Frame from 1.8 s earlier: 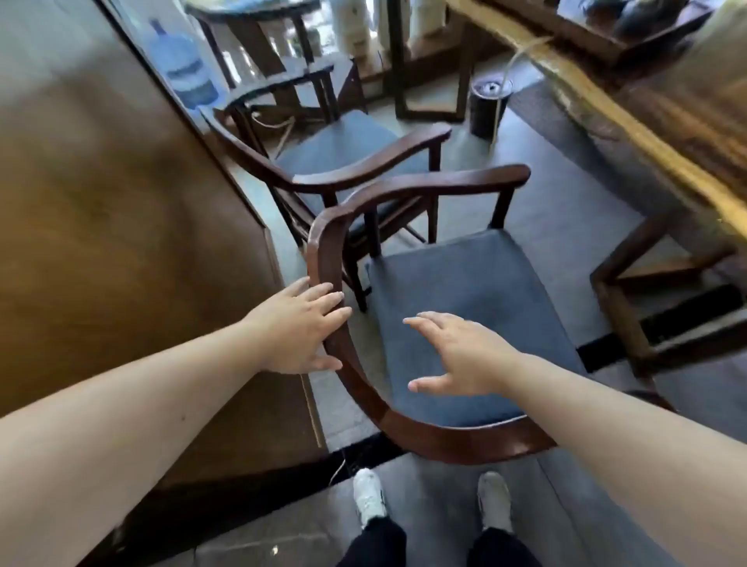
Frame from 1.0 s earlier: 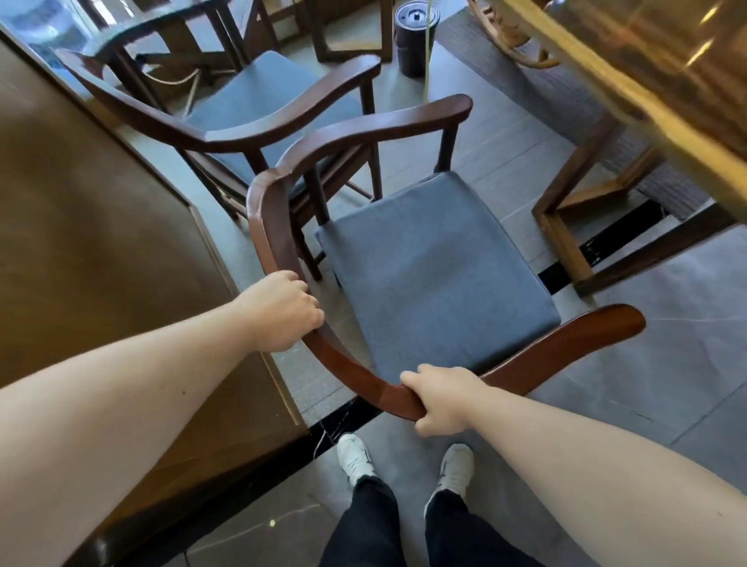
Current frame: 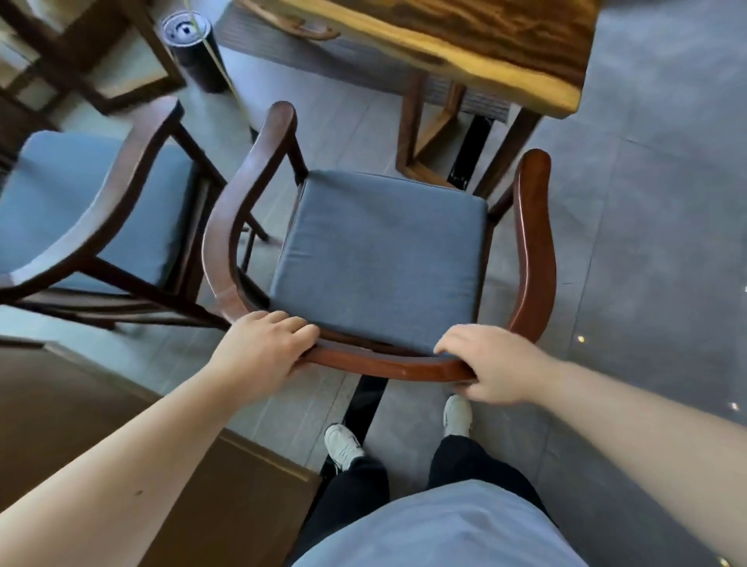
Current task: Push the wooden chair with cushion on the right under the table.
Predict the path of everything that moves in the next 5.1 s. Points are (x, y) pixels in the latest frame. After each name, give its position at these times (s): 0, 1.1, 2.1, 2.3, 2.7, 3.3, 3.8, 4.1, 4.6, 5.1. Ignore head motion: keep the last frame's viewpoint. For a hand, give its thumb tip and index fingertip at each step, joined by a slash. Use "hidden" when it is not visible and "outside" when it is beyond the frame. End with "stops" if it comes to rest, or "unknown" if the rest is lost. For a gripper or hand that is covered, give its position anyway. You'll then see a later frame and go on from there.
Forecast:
wooden armchair with blue cushion: (385, 260) (358, 215) (384, 211) (388, 214) (387, 211) (383, 206) (387, 208) (390, 203) (389, 200) (385, 195)
left hand: (301, 359)/(306, 341) (242, 254)/(241, 244) (307, 283)/(315, 266) (325, 280)/(330, 264) (307, 255)/(304, 240) (294, 240)/(290, 221) (305, 237)/(300, 221) (302, 230)/(299, 208) (292, 216)/(291, 202) (213, 225)/(218, 171)
right hand: (456, 386)/(436, 353) (347, 310)/(346, 298) (473, 299)/(459, 290) (481, 298)/(468, 289) (442, 290)/(437, 283) (424, 276)/(423, 270) (442, 275)/(438, 268) (434, 265)/(430, 258) (409, 265)/(408, 251) (277, 224)/(283, 172)

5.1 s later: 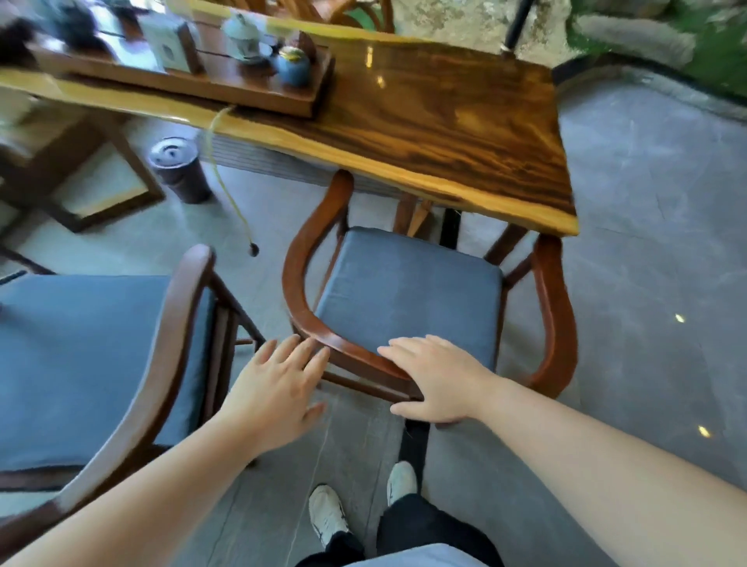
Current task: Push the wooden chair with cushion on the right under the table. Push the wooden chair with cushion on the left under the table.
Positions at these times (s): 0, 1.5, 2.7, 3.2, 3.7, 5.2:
wooden armchair with blue cushion: (88, 362) (42, 351) (115, 289) (115, 277) (73, 283) (116, 272)
left hand: (321, 412)/(317, 351) (148, 422)/(96, 417) (156, 397)/(120, 394) (45, 388)/(32, 373) outside outside
right hand: (389, 404)/(380, 342) (176, 343)/(171, 327) (205, 308)/(224, 294) (158, 336)/(162, 319) (14, 377)/(65, 351) (73, 397)/(57, 372)

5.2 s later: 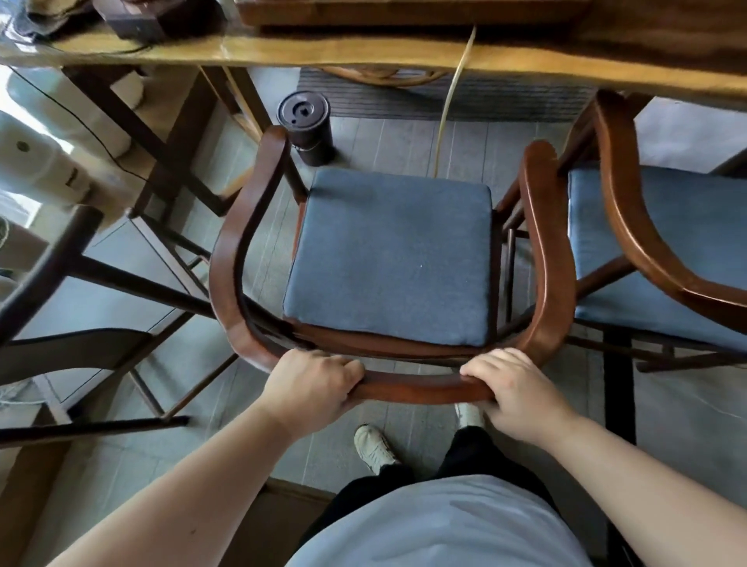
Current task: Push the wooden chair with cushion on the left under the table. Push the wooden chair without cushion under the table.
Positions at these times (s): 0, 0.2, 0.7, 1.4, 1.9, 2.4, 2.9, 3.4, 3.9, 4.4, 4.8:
wooden armchair with blue cushion: (394, 257) (396, 238) (410, 204) (376, 189) (390, 180) (407, 177) (397, 170) (140, 162) stops
wooden chair without cushion: (103, 306) (103, 306) (103, 306) (103, 306) (103, 306) (103, 306) (103, 306) (103, 306) (103, 306) (86, 297) (94, 305)
left hand: (364, 399)/(342, 383) (372, 367)/(353, 346) (383, 323)/(372, 297) (315, 303)/(316, 280) (349, 281)/(345, 262) (361, 279)/(360, 256) (358, 277)/(353, 248) (188, 294)/(162, 259) outside outside outside
right hand: (485, 403)/(467, 380) (479, 371)/(471, 347) (472, 335)/(468, 301) (386, 313)/(417, 303) (415, 288)/(440, 274) (427, 284)/(452, 272) (417, 294)/(432, 258) (255, 263)/(243, 219) (84, 273)/(50, 229) (38, 302)/(4, 278) (33, 328)/(36, 316)

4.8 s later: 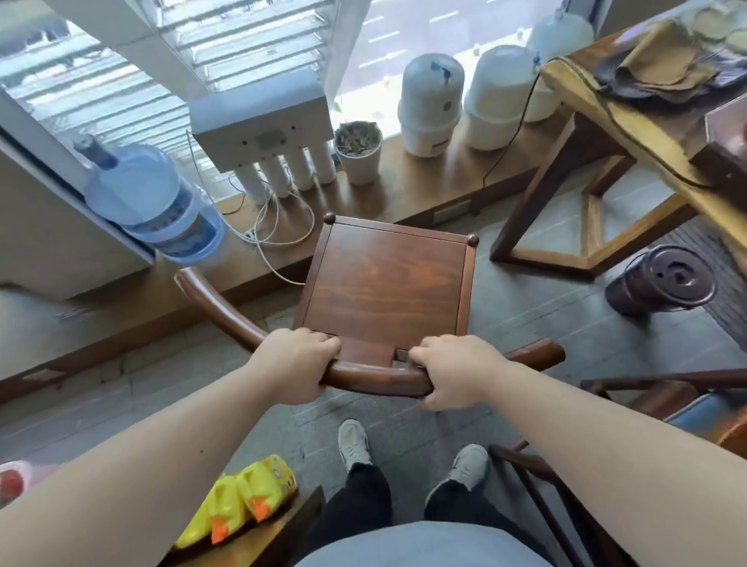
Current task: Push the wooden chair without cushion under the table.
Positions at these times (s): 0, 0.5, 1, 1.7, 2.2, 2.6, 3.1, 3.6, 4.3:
wooden chair without cushion: (389, 290) (389, 290) (464, 295) (467, 277) (509, 275) (525, 273) (563, 271) (593, 284) (586, 281)
left hand: (322, 382)/(329, 356) (312, 370)/(321, 357) (380, 359)/(390, 349) (370, 334)/(372, 326) (413, 286)/(418, 283) (428, 275)/(435, 270) (462, 250)/(468, 252) (480, 274)/(488, 271) (481, 261)/(491, 264)
right hand: (422, 401)/(420, 373) (425, 414)/(428, 401) (484, 435)/(490, 428) (493, 433)/(498, 425) (490, 403)/(504, 389) (509, 406)/(526, 401) (532, 389)/(549, 390) (572, 410)/(591, 409) (566, 404)/(571, 393)

